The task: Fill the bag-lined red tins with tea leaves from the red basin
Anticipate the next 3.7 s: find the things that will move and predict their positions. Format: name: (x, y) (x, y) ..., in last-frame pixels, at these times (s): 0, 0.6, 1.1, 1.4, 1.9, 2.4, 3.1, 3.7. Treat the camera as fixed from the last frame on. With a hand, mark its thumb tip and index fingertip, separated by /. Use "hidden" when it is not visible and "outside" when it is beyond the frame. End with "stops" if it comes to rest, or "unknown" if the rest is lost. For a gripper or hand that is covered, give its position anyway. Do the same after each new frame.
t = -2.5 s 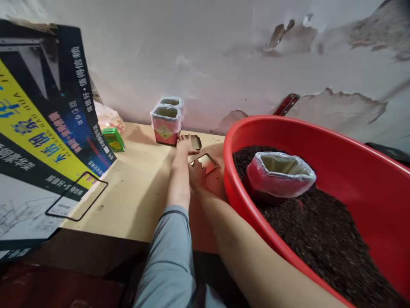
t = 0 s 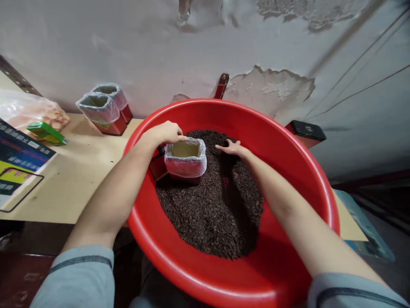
left hand: (185, 140)/(180, 142) (184, 137)/(180, 141) (175, 130)/(173, 135) (176, 131)/(175, 134) (187, 142)/(176, 148) (183, 143)/(177, 147) (178, 139)/(174, 146) (177, 139)/(174, 147)
right hand: (217, 147)/(229, 140) (204, 145)/(205, 139) (185, 131)/(186, 124) unknown

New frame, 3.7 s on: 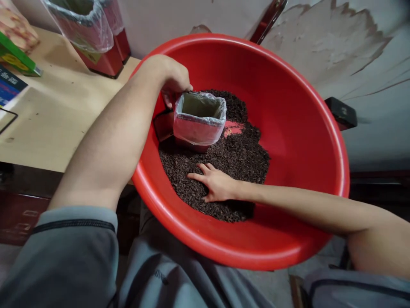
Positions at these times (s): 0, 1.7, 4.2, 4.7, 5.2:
right hand: (205, 202)/(189, 177) (224, 144)/(223, 133) (207, 188)/(216, 171) (207, 188)/(208, 167) (233, 118)/(233, 93)

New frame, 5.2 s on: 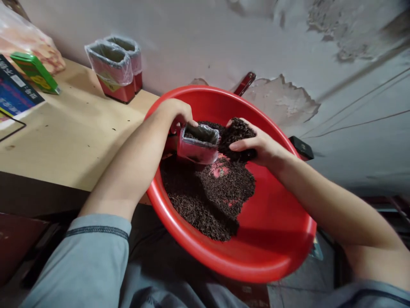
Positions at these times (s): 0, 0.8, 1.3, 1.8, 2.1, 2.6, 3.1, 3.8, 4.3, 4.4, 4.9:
right hand: (230, 145)/(228, 128) (225, 142)/(226, 139) (196, 209)/(204, 196) (192, 198)/(193, 187) (214, 171)/(212, 166) (220, 123)/(220, 117) unknown

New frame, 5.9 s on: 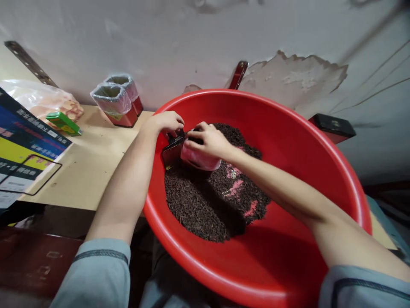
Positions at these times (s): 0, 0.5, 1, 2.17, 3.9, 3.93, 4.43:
red tea tin: (201, 154) (201, 153) (201, 153) (201, 154) (217, 158) (219, 158) (218, 164)
clear plastic liner bag: (199, 151) (199, 147) (199, 147) (203, 148) (217, 134) (219, 134) (233, 151)
left hand: (181, 128)/(186, 126) (182, 128)/(185, 126) (181, 130)/(185, 127) (201, 122)/(194, 148) unknown
right hand: (186, 141)/(186, 135) (187, 151)/(185, 146) (182, 209)/(179, 203) (219, 142)/(215, 152) (211, 136)/(206, 137) (211, 136)/(206, 139) (228, 109)/(226, 121)

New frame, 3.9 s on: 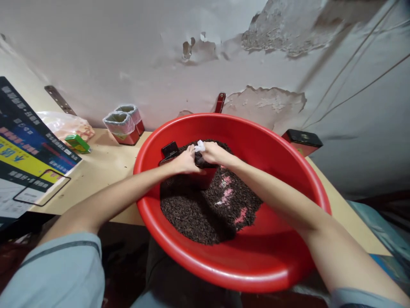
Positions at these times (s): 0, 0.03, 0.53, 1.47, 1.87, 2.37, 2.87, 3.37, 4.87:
red tea tin: (203, 169) (204, 168) (203, 173) (195, 175) stops
clear plastic liner bag: (200, 148) (201, 148) (207, 159) (204, 152) (207, 151) (207, 152) (209, 149) (204, 150) (204, 154)
right hand: (199, 151)/(195, 152) (199, 151)/(194, 153) (205, 130)/(207, 138) (222, 151)/(221, 151) (216, 151)/(223, 154) (233, 152)/(226, 152) (183, 234)/(170, 198) (191, 238)/(177, 214) (196, 136)/(199, 126)

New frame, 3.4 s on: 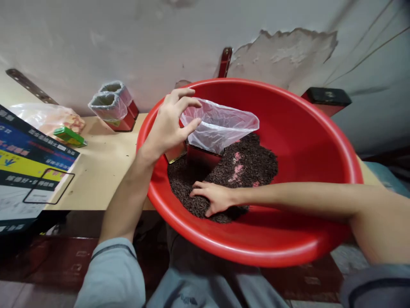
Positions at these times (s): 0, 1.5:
left hand: (197, 120)/(200, 109) (200, 134)/(210, 136)
right hand: (206, 217)/(189, 197) (205, 108)/(207, 94)

